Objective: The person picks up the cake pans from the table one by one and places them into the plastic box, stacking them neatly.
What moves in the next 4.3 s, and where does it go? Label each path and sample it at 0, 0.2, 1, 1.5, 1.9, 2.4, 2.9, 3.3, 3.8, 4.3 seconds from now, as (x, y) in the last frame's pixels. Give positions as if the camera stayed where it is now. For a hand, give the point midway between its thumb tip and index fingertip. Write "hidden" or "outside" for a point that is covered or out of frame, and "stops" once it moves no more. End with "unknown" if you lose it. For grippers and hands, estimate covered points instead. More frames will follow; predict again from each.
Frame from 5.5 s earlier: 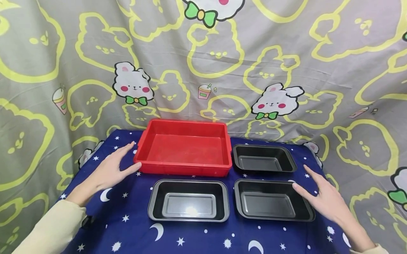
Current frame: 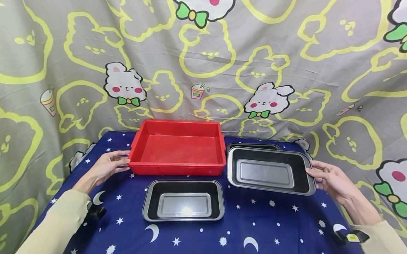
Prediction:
dark metal loaf pan: (270, 171) (266, 167) (247, 153) (235, 148) (225, 144) (213, 141) (202, 136) (195, 135) (188, 137) (181, 142)

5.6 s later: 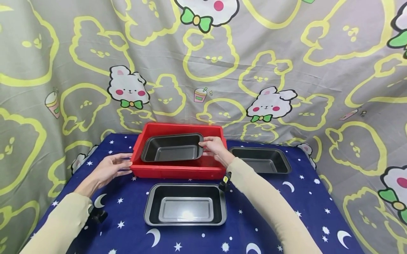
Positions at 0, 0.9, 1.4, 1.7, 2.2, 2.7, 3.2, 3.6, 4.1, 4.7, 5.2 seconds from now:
right hand: (199, 142) (200, 147) (202, 147) (205, 144) (209, 143) (219, 145) (233, 154) (241, 163) (236, 177) (229, 191) (224, 197)

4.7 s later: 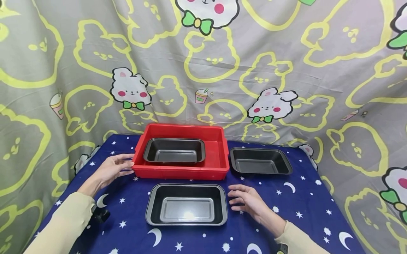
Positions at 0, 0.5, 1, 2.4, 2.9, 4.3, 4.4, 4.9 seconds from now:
dark metal loaf pan: (186, 205) (186, 205) (187, 204) (187, 204) (188, 204) (201, 203) (202, 203) (207, 203)
right hand: (229, 191) (224, 197) (222, 198) (220, 199) (222, 197) (236, 196) (237, 196) (241, 196)

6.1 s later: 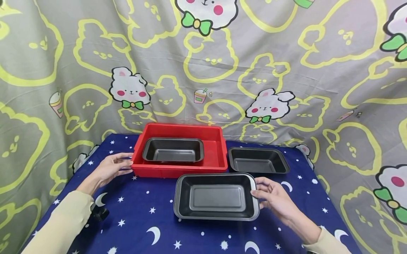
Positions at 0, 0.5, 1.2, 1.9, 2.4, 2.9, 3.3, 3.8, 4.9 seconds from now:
dark metal loaf pan: (216, 198) (219, 191) (218, 175) (210, 164) (204, 156) (199, 151) (196, 148) (191, 144) (179, 144)
right hand: (252, 190) (255, 183) (256, 169) (247, 159) (240, 152) (234, 147) (229, 144) (221, 140) (207, 139)

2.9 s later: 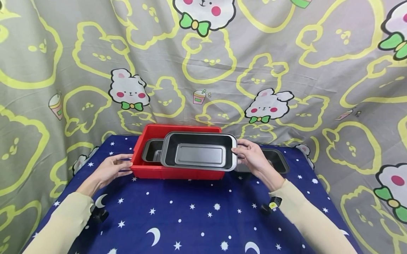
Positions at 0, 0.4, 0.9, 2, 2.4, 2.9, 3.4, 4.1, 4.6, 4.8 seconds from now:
dark metal loaf pan: (198, 152) (195, 148) (190, 145) (178, 144) (175, 146) (174, 147) (174, 148) stops
right hand: (233, 147) (228, 144) (221, 140) (206, 139) (202, 141) (200, 141) stops

